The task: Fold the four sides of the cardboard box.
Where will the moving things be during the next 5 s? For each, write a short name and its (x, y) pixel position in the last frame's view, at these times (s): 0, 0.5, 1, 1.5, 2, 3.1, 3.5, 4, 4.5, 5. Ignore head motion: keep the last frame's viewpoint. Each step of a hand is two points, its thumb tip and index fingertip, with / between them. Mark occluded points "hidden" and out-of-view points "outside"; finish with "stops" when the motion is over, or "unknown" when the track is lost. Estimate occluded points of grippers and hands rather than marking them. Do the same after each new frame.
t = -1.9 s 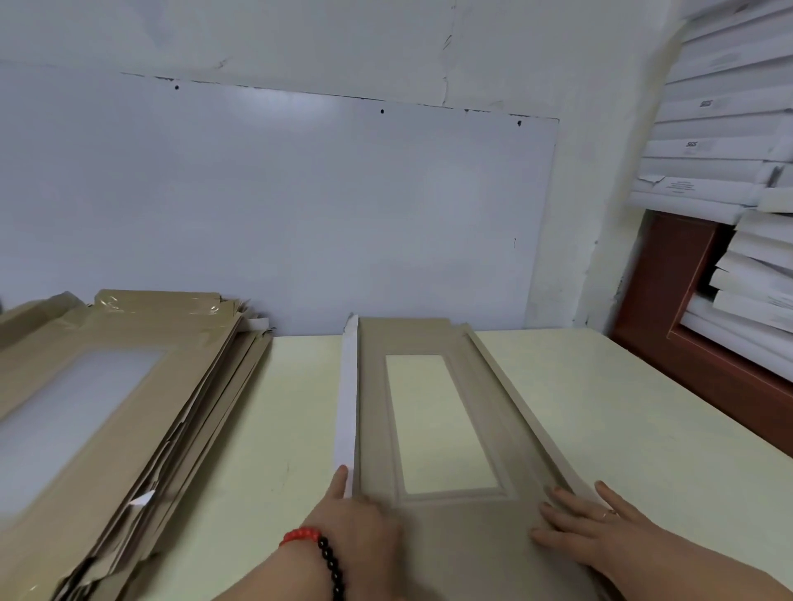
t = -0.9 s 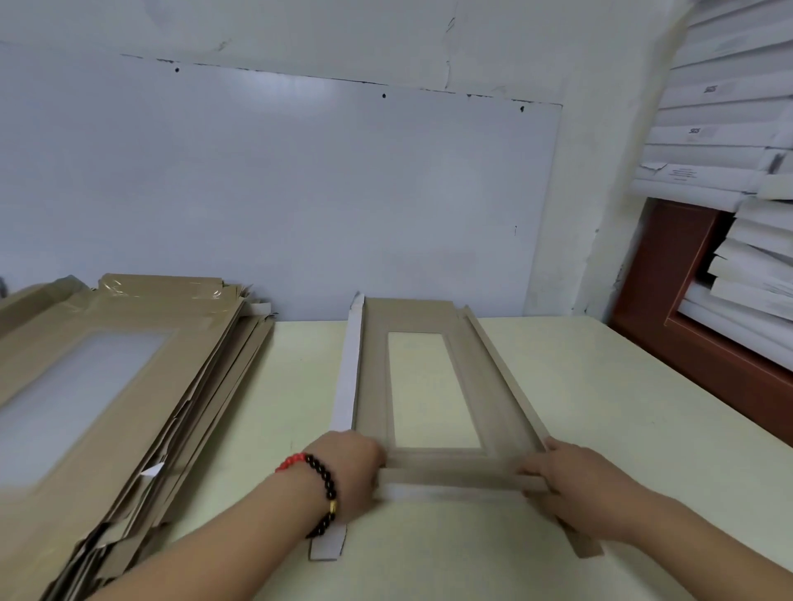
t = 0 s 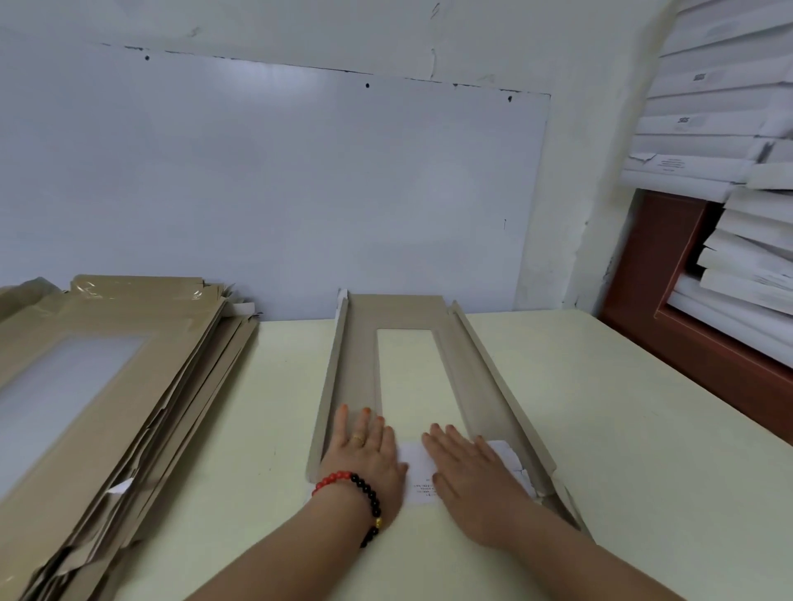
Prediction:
left hand: (403, 454)/(389, 412) (364, 447)/(358, 418) (386, 503)/(372, 420) (372, 515)/(366, 511) (391, 502)/(392, 503) (346, 482)/(359, 441) (377, 531)/(370, 537) (389, 464)/(394, 465) (388, 465)/(396, 410) (335, 456)/(351, 412)
right hand: (436, 467)/(424, 425) (514, 449)/(500, 413) (475, 458)/(483, 410) (510, 528)/(493, 496) (481, 542)/(483, 519) (500, 488)/(504, 486) (505, 505)/(487, 509) (454, 467)/(439, 454) (437, 459)/(435, 416) (508, 448)/(501, 409)

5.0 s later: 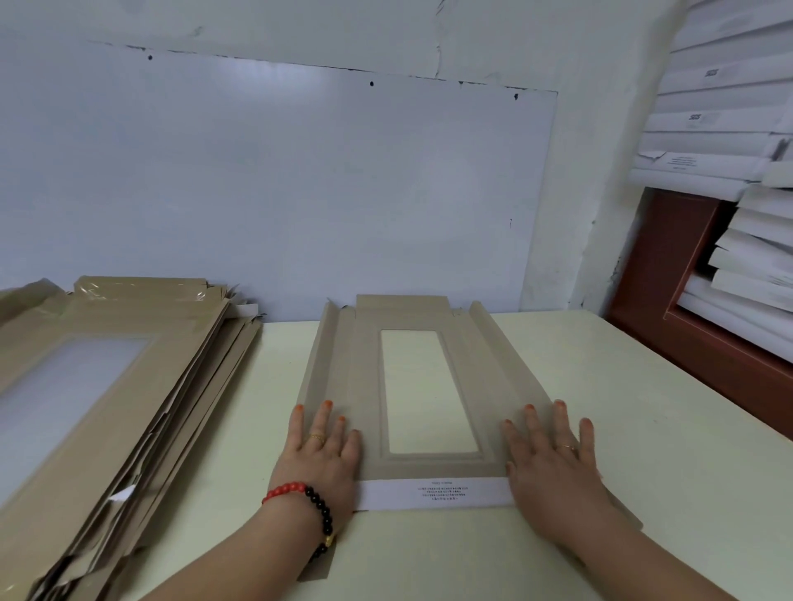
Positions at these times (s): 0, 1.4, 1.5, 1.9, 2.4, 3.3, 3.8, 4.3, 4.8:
brown and white cardboard box with window: (424, 393) (418, 410) (418, 411) (450, 404) (458, 394) (421, 391) stops

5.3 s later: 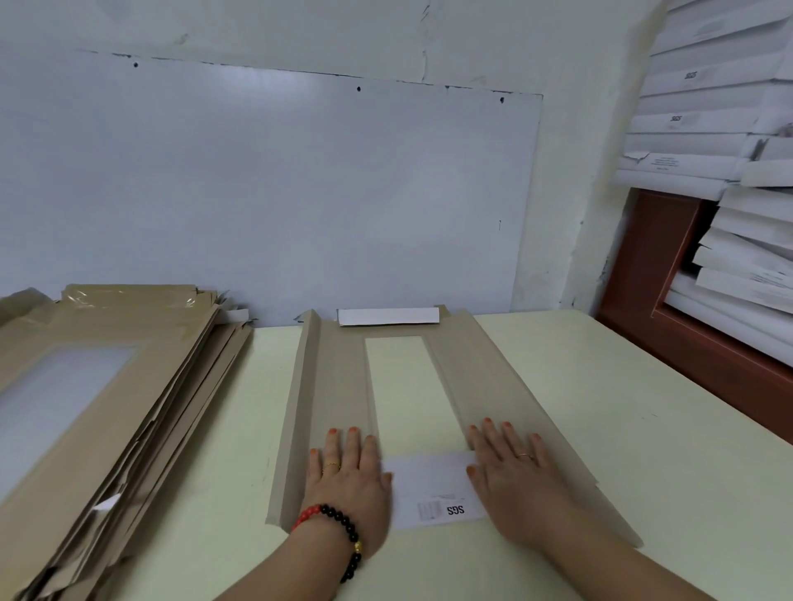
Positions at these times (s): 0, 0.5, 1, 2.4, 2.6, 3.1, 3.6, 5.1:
left hand: (382, 465)/(367, 427) (355, 459)/(368, 448) (402, 497)/(385, 466) (407, 480)/(403, 460) (389, 481)/(389, 451) (362, 477)/(374, 463) (377, 473)/(381, 469) (365, 447)/(366, 441)
right hand: (474, 460)/(475, 420) (515, 447)/(510, 448) (504, 497)/(495, 455) (417, 475)/(413, 454) (439, 473)/(431, 432) (520, 487)/(495, 470) (477, 503)/(464, 488) (515, 453)/(484, 434)

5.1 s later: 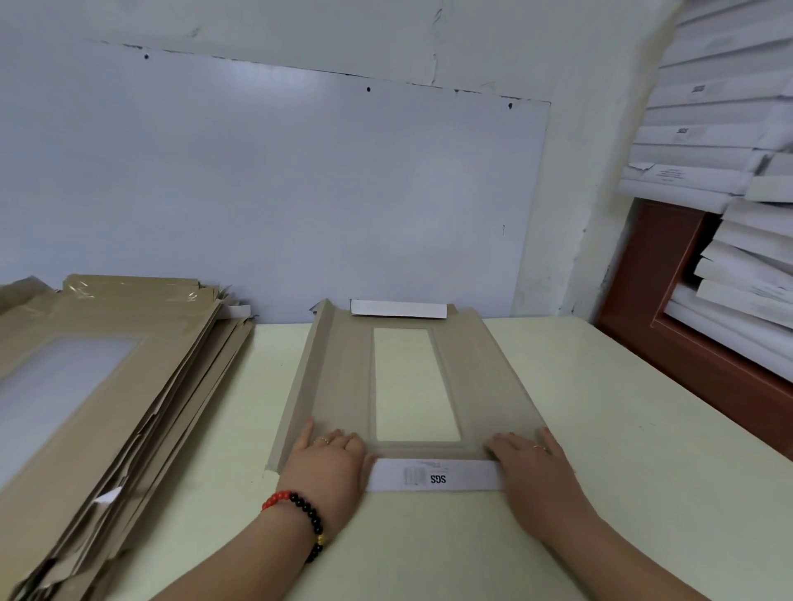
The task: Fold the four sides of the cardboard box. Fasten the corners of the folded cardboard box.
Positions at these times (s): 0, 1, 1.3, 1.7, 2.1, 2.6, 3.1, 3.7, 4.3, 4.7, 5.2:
left hand: (366, 447)/(366, 441) outside/(393, 594) (369, 515)/(351, 454) (297, 426)/(280, 410) (316, 427)/(336, 416) (321, 437)/(329, 423) (340, 433)/(350, 435) (310, 496)/(330, 494) (361, 493)/(322, 491) (356, 482)/(371, 479) (329, 483)/(339, 485)
right hand: (515, 457)/(484, 437) (506, 557)/(499, 562) (541, 480)/(541, 458) (542, 460)/(542, 454) (503, 449)/(504, 445) (502, 444)/(492, 422) (485, 439)/(470, 441) (502, 487)/(505, 484) (513, 544)/(508, 519) (499, 489)/(470, 480) (510, 497)/(503, 499)

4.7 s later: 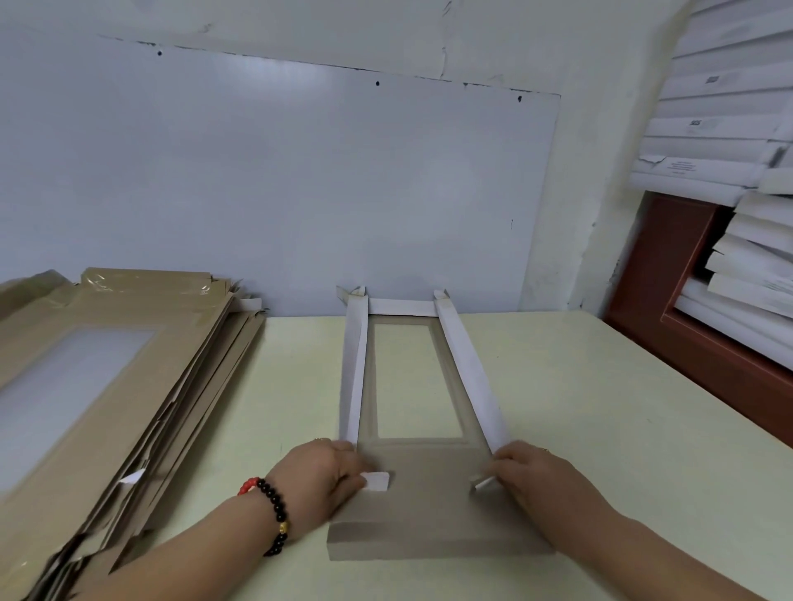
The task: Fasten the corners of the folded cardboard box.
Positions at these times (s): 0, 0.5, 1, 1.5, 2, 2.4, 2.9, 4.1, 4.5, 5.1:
left hand: (367, 469)/(382, 466) (341, 470)/(351, 472) (342, 540)/(377, 461) (352, 463)/(356, 462) (359, 445)/(363, 432) (377, 482)/(364, 482) (353, 460)/(370, 459) (325, 462)/(356, 455) (325, 468)/(357, 458) (343, 470)/(354, 458)
right hand: (507, 478)/(479, 469) (517, 486)/(510, 487) (575, 568)/(505, 515) (507, 464)/(506, 473) (490, 442)/(496, 421) (487, 442)/(519, 472) (495, 493)/(515, 485) (474, 480)/(484, 482) (420, 444)/(426, 470) (377, 410)/(369, 407)

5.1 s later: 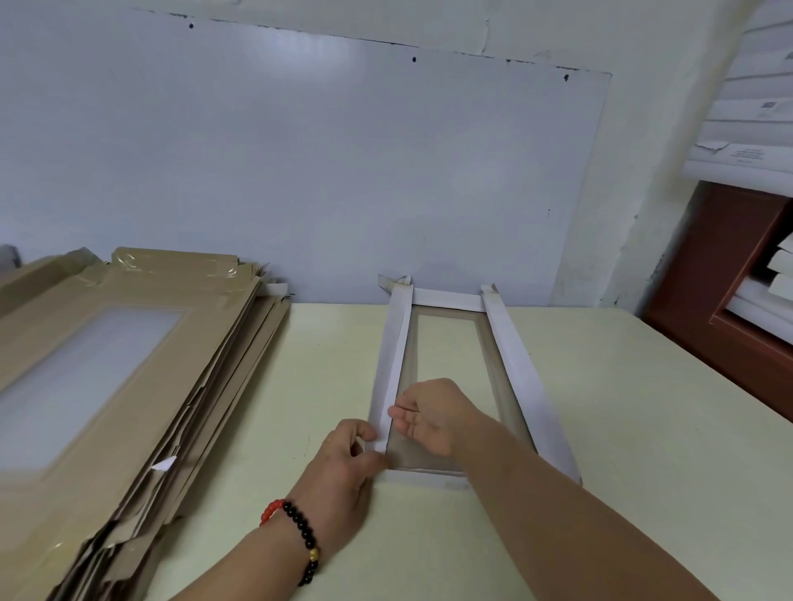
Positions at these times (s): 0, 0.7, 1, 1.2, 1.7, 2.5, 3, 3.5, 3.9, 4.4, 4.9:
brown and white cardboard box with window: (452, 378) (451, 378) (452, 379) (453, 379) (461, 380) (459, 378) (458, 378) (458, 379) (461, 380) (481, 387) (492, 393)
left hand: (372, 467)/(384, 454) (370, 468)/(389, 463) (360, 471)/(389, 458) (357, 466)/(389, 449) (408, 464)/(421, 457) (535, 447)/(541, 443) (550, 464)/(564, 458) (543, 457)/(531, 461) (568, 484)/(547, 483) (512, 525)/(481, 504) (423, 479)/(415, 484)
right hand: (407, 404)/(399, 402) (381, 448)/(384, 395) (370, 454)/(372, 401) (388, 445)/(392, 409) (562, 489)/(549, 481) (559, 494)/(542, 481) (560, 493)/(547, 479) (561, 492)/(557, 483) (561, 491)/(583, 493) (508, 475)/(502, 475) (537, 447)/(538, 451)

